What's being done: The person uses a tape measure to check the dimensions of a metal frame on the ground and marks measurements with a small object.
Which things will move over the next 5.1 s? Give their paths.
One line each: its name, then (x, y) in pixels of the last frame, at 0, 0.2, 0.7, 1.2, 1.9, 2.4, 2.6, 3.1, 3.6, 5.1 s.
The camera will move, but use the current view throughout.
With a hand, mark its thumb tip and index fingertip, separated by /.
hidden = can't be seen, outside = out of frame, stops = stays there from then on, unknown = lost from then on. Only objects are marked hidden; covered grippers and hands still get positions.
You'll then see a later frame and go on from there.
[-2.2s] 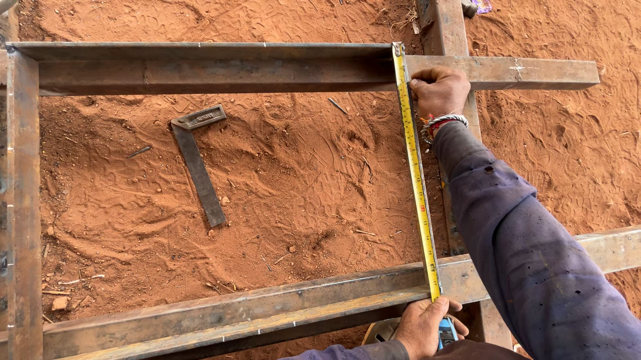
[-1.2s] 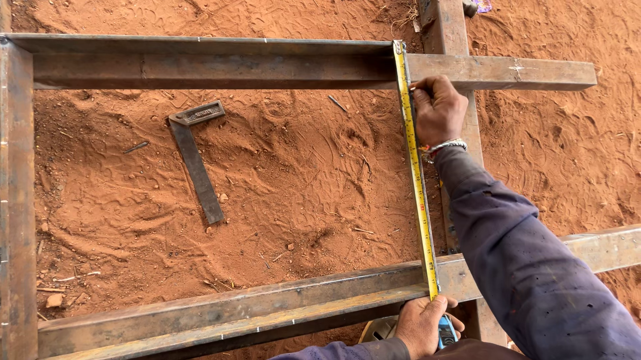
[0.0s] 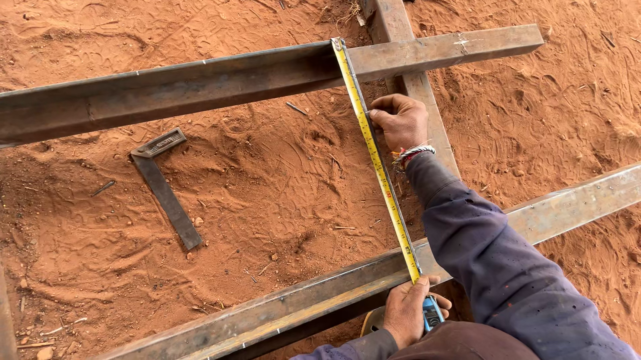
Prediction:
small white chalk piece: (369, 113) (369, 112) (369, 111) (371, 111) (372, 111) (375, 111) (372, 109) (397, 145) (383, 147) (381, 149)
right hand: (372, 111)/(373, 104) (372, 109)/(377, 99) (374, 109)/(380, 99) (373, 109)/(381, 99) (377, 108)/(384, 102) (381, 107)/(388, 103) (376, 107)/(385, 104) (400, 145)/(397, 141) (387, 147)/(386, 143) (386, 147)/(385, 145)

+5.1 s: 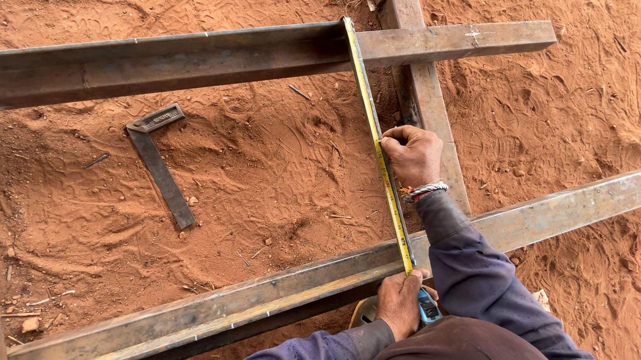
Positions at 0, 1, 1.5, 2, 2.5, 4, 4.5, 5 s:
small white chalk piece: (382, 141) (381, 141) (382, 141) (392, 181) (389, 181) (402, 187) (401, 224) (399, 221)
left hand: (417, 270)/(430, 277) (417, 271)/(430, 279) (416, 269)/(428, 281) (415, 269)/(429, 274) (416, 268)/(428, 273) (413, 264)/(427, 270) (412, 265)/(416, 280) (410, 264)/(417, 275)
right hand: (386, 139)/(386, 137) (386, 139)/(385, 138) (390, 140)/(389, 138) (395, 183)/(394, 179) (393, 180)/(394, 177) (407, 185)/(404, 183) (406, 225)/(406, 220) (403, 221)/(403, 216)

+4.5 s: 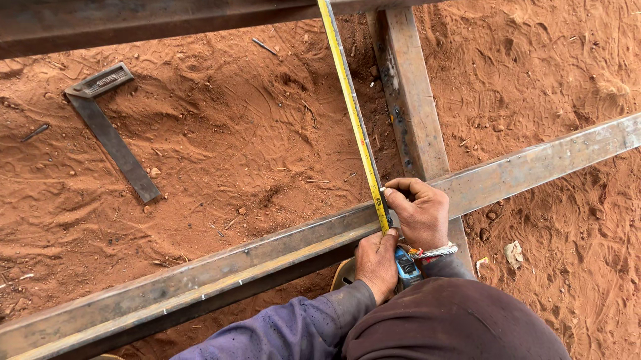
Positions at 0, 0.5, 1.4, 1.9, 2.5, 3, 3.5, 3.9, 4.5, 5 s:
blue and black tape measure: (407, 266) (405, 266) (404, 266) (404, 266) (401, 266) (399, 269) (410, 275) (355, 157) outside (52, 264)
small white chalk piece: (383, 189) (380, 186) (378, 186) (382, 185) (383, 184) (379, 186) (437, 173) (452, 171) hidden hidden
left hand: (393, 230)/(397, 245) (391, 229)/(398, 240) (391, 229)/(398, 241) (390, 228)/(398, 239) (388, 229)/(398, 241) (387, 231)/(393, 243) (408, 228)/(422, 236) (393, 74)/(398, 91) outside (12, 256)/outside
right hand: (388, 190)/(387, 185) (384, 186)/(385, 181) (383, 186)/(385, 182) (386, 185)/(388, 180) (388, 182)/(389, 179) (386, 186)/(387, 183) (444, 175)/(442, 172) (461, 172)/(458, 169) (429, 160)/(416, 157) (57, 249)/(70, 178)

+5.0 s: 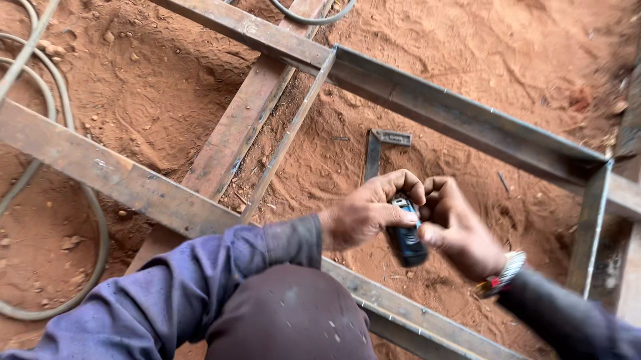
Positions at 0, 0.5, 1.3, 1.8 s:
blue and black tape measure: (406, 230) (406, 231) (408, 272) (411, 268)
left hand: (412, 216)/(419, 200) (387, 223)/(387, 206) (360, 200)/(373, 174) (280, 139)/(293, 93)
right hand: (430, 228)/(420, 192) (385, 228)/(379, 197) (385, 268)/(386, 261) (388, 263)/(384, 248)

